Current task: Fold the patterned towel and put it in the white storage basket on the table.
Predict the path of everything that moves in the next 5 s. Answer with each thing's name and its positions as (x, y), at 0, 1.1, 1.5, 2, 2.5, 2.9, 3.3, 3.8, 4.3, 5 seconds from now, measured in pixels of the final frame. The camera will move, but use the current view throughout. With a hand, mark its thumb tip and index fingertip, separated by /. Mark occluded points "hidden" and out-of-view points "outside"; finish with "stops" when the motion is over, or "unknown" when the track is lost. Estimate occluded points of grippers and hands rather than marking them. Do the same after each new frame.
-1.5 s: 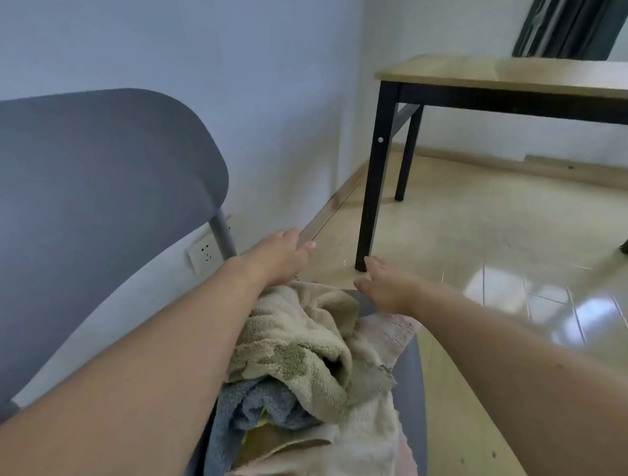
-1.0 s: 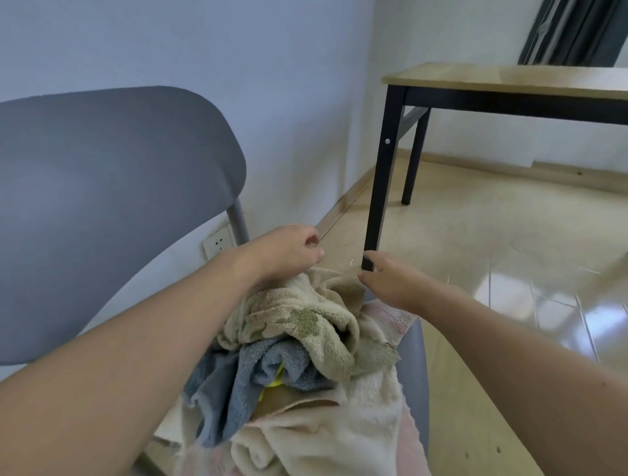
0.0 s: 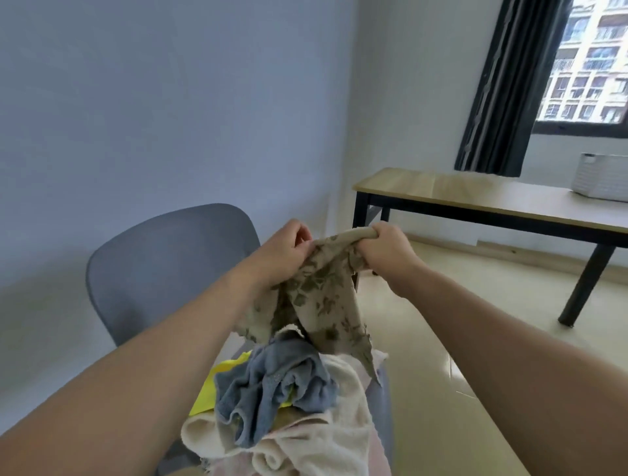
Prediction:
green floral patterned towel: (319, 290) (318, 338) (321, 330) (305, 397) (287, 385) (284, 370) (326, 388) outside outside (387, 464)
left hand: (319, 240)/(314, 243) (250, 234)/(263, 242) (239, 317)/(263, 329) (260, 373)/(262, 387) (267, 348)/(253, 358) (302, 317)/(300, 329) (249, 336)/(248, 343) (348, 390)/(380, 409) (379, 394)/(376, 396) (341, 373)/(340, 372)
right hand: (365, 245)/(358, 244) (382, 245)/(385, 249) (397, 306)/(399, 306) (385, 387)/(377, 389) (336, 366)/(317, 352) (315, 358)/(288, 327) (347, 367)/(343, 364) (414, 470)/(396, 444) (406, 418)/(409, 411) (389, 423)/(395, 426)

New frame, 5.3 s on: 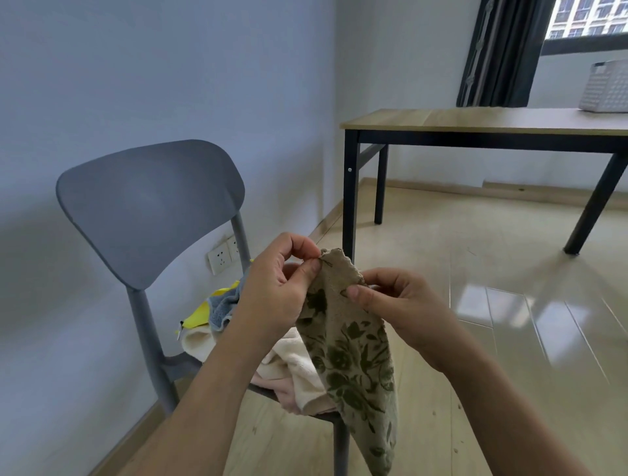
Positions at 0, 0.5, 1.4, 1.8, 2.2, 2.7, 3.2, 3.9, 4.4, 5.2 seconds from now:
green floral patterned towel: (350, 348) (360, 344) (340, 351) (325, 371) (364, 393) (415, 357) (375, 301) (329, 291) (302, 290) (278, 316)
left hand: (316, 259)/(321, 259) (329, 278)/(327, 277) (321, 226)/(337, 233) (316, 225)/(329, 234) (335, 274)/(362, 273) (360, 292)/(377, 309) (345, 169)/(340, 194) (298, 123)/(298, 143) (272, 143)/(312, 143) (247, 165)/(319, 162)
right hand: (348, 291)/(341, 287) (364, 268)/(359, 263) (366, 233)/(367, 223) (368, 255)/(364, 232) (387, 239)/(388, 251) (429, 214)/(400, 221) (431, 213)/(426, 221) (353, 234)/(360, 265) (355, 222)/(342, 236) (320, 230)/(306, 233)

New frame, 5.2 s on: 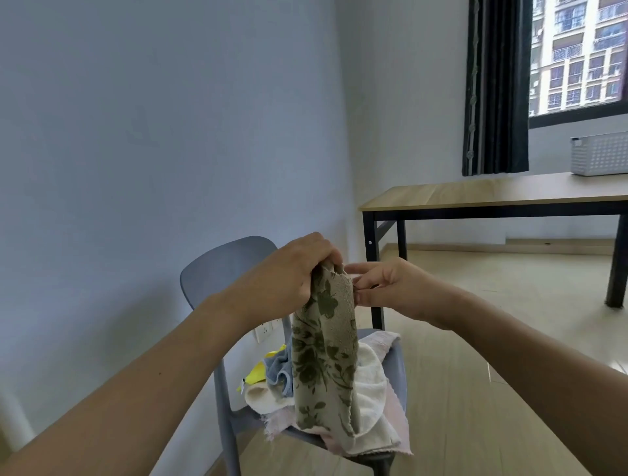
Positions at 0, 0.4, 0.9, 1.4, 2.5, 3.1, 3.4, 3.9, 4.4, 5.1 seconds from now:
green floral patterned towel: (326, 351) (326, 356) (321, 349) (315, 351) (367, 358) (356, 273) (384, 416) (390, 401) (386, 404) (370, 396)
left hand: (305, 269)/(342, 265) (297, 269)/(327, 270) (295, 263)/(329, 262) (288, 263)/(322, 263) (326, 279)/(313, 277) (322, 260)/(321, 261) (361, 428)/(359, 422) (366, 361)/(365, 368) (366, 356)/(373, 356) (361, 359)/(363, 362)
right hand: (345, 301)/(338, 303) (345, 297)/(340, 301) (341, 301)/(336, 304) (337, 284)/(341, 300) (399, 274)/(385, 250) (382, 243)/(378, 248) (426, 406)/(424, 415) (425, 383)/(418, 385) (407, 386)/(402, 378) (381, 382)/(384, 392)

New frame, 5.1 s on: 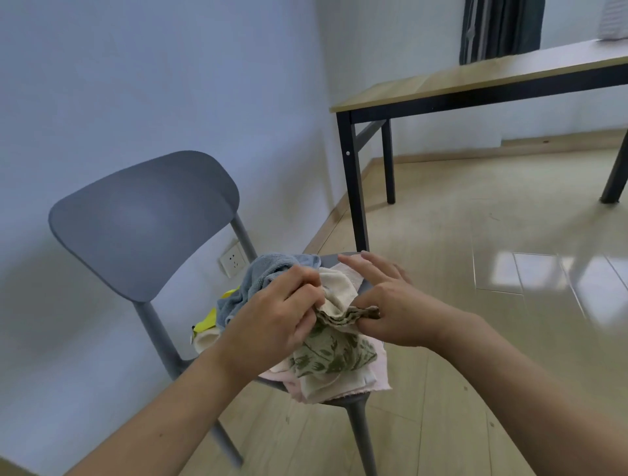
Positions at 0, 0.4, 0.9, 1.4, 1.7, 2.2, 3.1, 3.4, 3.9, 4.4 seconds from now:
green floral patterned towel: (332, 343) (296, 332) (277, 346) (289, 331) (286, 337) (321, 313) (318, 347) (324, 340) (328, 336) (343, 291)
left hand: (317, 300)/(321, 302) (272, 282)/(284, 286) (248, 293)/(264, 289) (240, 295)/(262, 264) (246, 287)/(274, 269) (276, 281)/(285, 283) (296, 376)/(301, 371) (296, 323)/(294, 339) (293, 314)/(285, 320) (295, 264)/(307, 267)
right hand: (347, 323)/(352, 333) (328, 327)/(334, 332) (309, 337)/(312, 345) (314, 321)/(337, 336) (319, 323)/(337, 339) (344, 271)/(319, 257) (347, 355)/(346, 360) (346, 332)/(353, 339) (344, 330)/(351, 327) (343, 244)/(348, 263)

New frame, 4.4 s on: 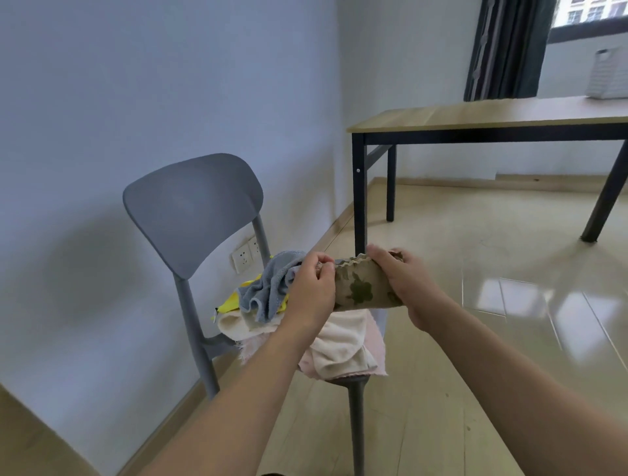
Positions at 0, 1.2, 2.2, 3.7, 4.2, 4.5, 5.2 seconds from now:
green floral patterned towel: (363, 283) outside outside outside outside outside outside
left hand: (326, 257)/(335, 260) outside outside outside outside outside outside
right hand: (367, 245)/(368, 261) outside outside outside outside outside outside

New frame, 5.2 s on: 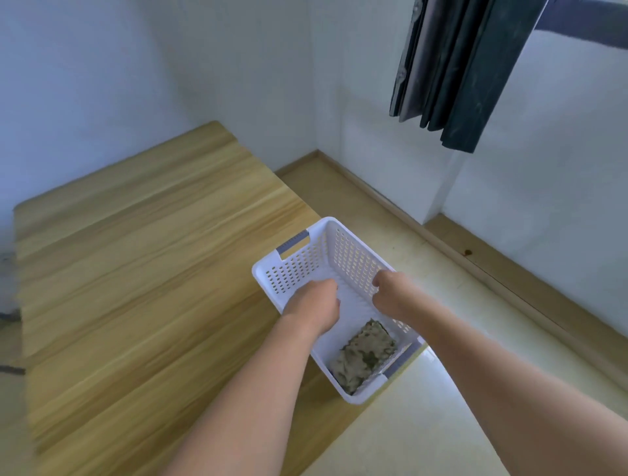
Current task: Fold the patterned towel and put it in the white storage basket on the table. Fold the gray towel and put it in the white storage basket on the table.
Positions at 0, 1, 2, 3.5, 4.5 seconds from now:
left hand: (333, 295)/(330, 292) outside outside outside outside
right hand: (385, 294)/(376, 287) outside outside outside outside

